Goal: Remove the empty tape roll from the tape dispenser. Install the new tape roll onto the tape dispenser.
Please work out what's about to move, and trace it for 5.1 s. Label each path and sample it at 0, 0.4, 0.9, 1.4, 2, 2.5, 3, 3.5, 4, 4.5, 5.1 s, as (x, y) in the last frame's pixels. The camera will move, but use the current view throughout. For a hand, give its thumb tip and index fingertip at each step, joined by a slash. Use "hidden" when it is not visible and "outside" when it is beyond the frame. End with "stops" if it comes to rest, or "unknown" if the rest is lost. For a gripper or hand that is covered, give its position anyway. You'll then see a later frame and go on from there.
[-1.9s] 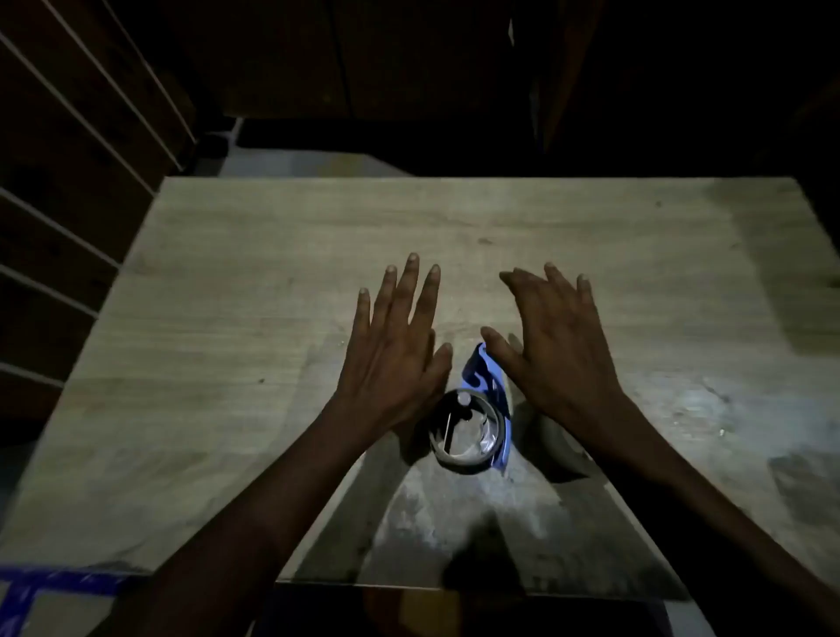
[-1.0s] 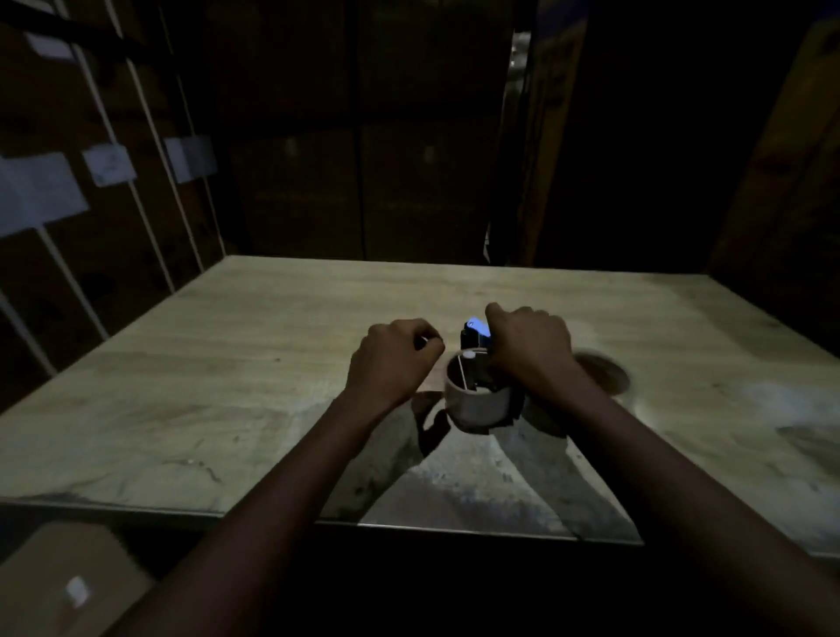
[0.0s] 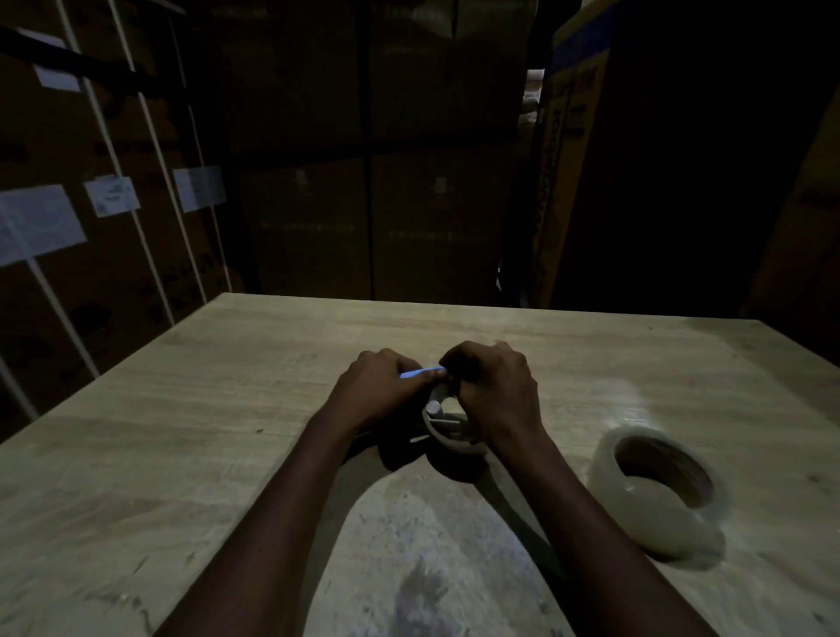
blue tape dispenser: (423, 391) (420, 369) (405, 392) (407, 386) (407, 376) (408, 374) (409, 388) (406, 398) (424, 403) (413, 403) (413, 403)
empty cardboard tape roll: (454, 420) (457, 377) (458, 375) (456, 378) (449, 369) (469, 347) (508, 331) (516, 339) (511, 363) (521, 366) (521, 366)
left hand: (446, 364)/(426, 394) (427, 343)/(434, 370) (420, 352)/(444, 369) (415, 355)/(426, 370) (409, 342)/(414, 345) (407, 339)/(398, 318) (408, 355)/(408, 343) (401, 372)/(400, 390) (418, 368)/(413, 366) (547, 421)/(548, 418) (616, 485)/(602, 471)
right hand: (457, 376)/(445, 362) (469, 352)/(480, 349) (492, 326)/(449, 352) (480, 338)/(465, 349) (421, 384)/(468, 328) (438, 359)/(496, 308) (531, 325)/(507, 334) (487, 356)/(513, 348) (499, 353)/(519, 342) (541, 351)/(537, 351) (630, 469)/(633, 469)

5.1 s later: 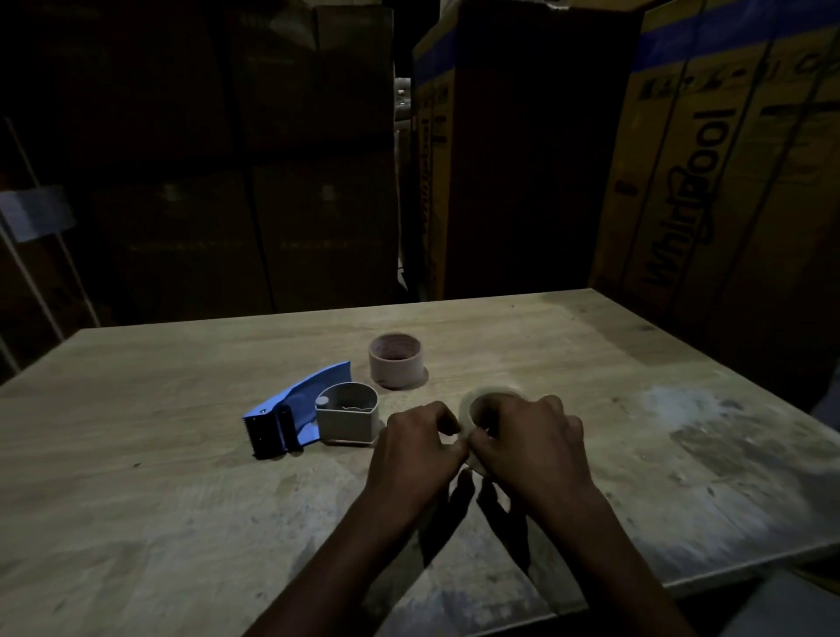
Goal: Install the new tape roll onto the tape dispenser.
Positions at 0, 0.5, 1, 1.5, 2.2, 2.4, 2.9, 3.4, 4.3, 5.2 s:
blue tape dispenser: (311, 411) (311, 411) (311, 411) (311, 411) (311, 411) (311, 411) (311, 411) (311, 411) (311, 411) (301, 393)
full clear tape roll: (499, 427) (470, 398) (354, 373) (347, 360) (347, 373) (342, 379) (335, 382) (336, 385) (336, 419) (348, 422)
left hand: (469, 434)/(461, 426) (432, 391)/(428, 378) (330, 381)/(312, 354) (262, 375)/(266, 378) (256, 386)/(250, 365) (251, 385)/(243, 361) (243, 389)/(237, 368) (245, 391)/(241, 372) (257, 418)/(246, 400) (248, 415)/(257, 411)
right hand: (473, 418)/(479, 418) (439, 398)/(450, 400) (338, 386)/(340, 361) (352, 386)/(347, 359) (342, 399)/(341, 373) (330, 402)/(331, 378) (320, 416)/(317, 385) (320, 424)/(314, 390) (306, 428)/(321, 413) (346, 400)/(347, 370)

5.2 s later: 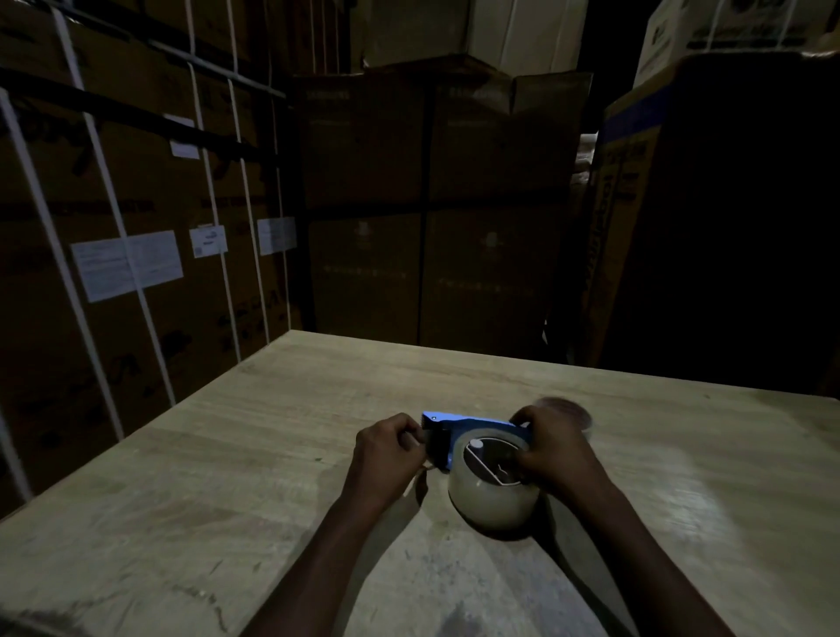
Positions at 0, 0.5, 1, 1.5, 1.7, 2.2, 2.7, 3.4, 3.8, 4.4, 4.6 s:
full clear tape roll: (493, 478) (507, 473) (504, 465) (510, 464) stops
left hand: (413, 444)/(421, 443) (425, 448)/(426, 443) (417, 434)/(417, 438) (419, 436)/(419, 436) (425, 435)/(422, 436) (422, 428)/(424, 430) (423, 436)/(423, 438) (421, 432)/(424, 430) (420, 428)/(426, 426) (421, 438)/(424, 432) (421, 447)/(425, 435)
right hand: (504, 457)/(508, 426) (499, 417)/(523, 420) (468, 458)/(484, 464) (464, 456)/(484, 447) (470, 454)/(487, 445) (471, 457)/(488, 450) stops

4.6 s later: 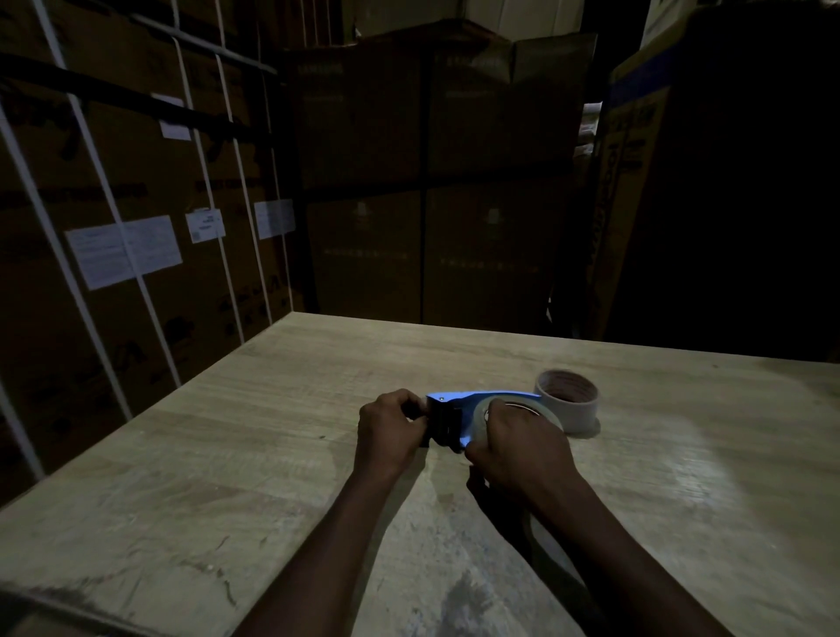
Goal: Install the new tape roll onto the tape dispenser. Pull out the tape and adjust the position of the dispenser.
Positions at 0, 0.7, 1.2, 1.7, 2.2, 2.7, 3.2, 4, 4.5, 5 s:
blue tape dispenser: (467, 414) (467, 414) (467, 415) (467, 419) (470, 421) (473, 422) (470, 425) (451, 388) (471, 388) (475, 381)
full clear tape roll: (516, 439) (515, 439) (512, 443) (511, 455) (515, 455) (518, 454) (514, 464) (459, 432) (474, 433) (476, 426)
left hand: (424, 422)/(428, 411) (421, 426)/(427, 419) (424, 405)/(425, 422) (426, 427)/(430, 424) (426, 426)/(428, 429) (428, 417)/(432, 418) (429, 425)/(435, 419) (434, 363)/(456, 394) (442, 370)/(453, 374) (446, 368)/(443, 371)
right hand: (472, 436)/(490, 428) (471, 437)/(490, 431) (466, 441)/(485, 447) (484, 396)/(508, 403) (531, 427)/(533, 406) (530, 420)/(538, 415) (527, 434)/(525, 417) (484, 395)/(471, 419) (471, 386)/(478, 410) (479, 398)/(484, 404)

